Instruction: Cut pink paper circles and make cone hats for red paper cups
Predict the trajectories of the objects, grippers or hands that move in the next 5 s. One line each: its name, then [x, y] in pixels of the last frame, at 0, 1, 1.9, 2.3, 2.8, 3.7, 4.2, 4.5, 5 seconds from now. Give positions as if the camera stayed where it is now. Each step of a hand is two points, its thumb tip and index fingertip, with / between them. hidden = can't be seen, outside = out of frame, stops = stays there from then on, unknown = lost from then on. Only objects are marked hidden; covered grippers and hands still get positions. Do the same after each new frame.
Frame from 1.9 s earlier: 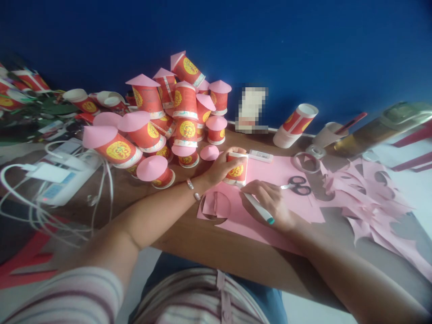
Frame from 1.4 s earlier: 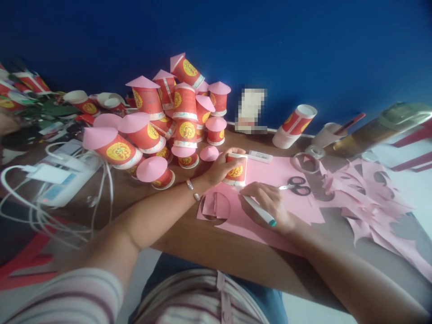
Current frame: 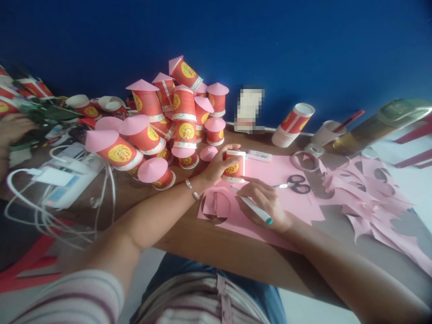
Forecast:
white marker with green end: [258, 211] [264, 205] [262, 201] [263, 200] [263, 202] stops
left hand: [242, 157]/[239, 148] [242, 156]/[246, 150] [242, 159]/[247, 150] [242, 159]/[247, 150] [241, 159]/[247, 150] [241, 159]/[247, 151] [243, 160]/[248, 152] [244, 161]/[248, 151] [245, 163]/[249, 158]
right hand: [240, 198]/[237, 200] [245, 191]/[243, 192] stops

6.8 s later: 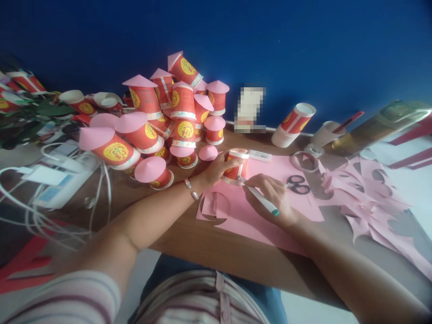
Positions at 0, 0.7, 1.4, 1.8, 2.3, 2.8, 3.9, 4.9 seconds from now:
white marker with green end: [263, 200] [262, 205] [262, 206] [260, 206] [264, 209] [264, 202] [265, 204] [268, 201]
left hand: [242, 161]/[247, 151] [241, 154]/[244, 152] [241, 154]/[242, 144] [237, 151]/[240, 145] [242, 156]/[245, 147] [243, 156]/[248, 150] stops
right hand: [248, 186]/[246, 189] [246, 190]/[244, 193] [244, 192]/[242, 195] [242, 196]/[239, 197] [244, 196]/[241, 198] [246, 189]/[244, 190] [247, 189]/[245, 191] [249, 186]/[248, 189]

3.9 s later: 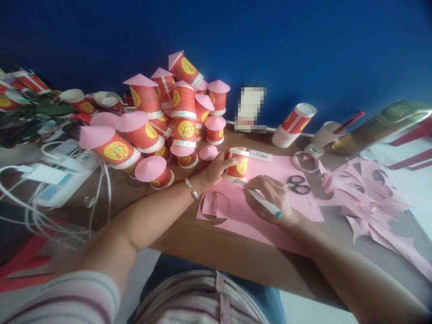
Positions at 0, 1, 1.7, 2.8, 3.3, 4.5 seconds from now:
left hand: [243, 159]/[247, 150] [242, 158]/[247, 150] [241, 160]/[245, 149] [241, 154]/[244, 148] [243, 156]/[244, 151] [244, 158]/[242, 158]
right hand: [247, 188]/[245, 190] [249, 186]/[249, 188] [247, 187]/[245, 189] [243, 195]/[240, 196] [243, 197]/[239, 198] [244, 187]/[244, 189]

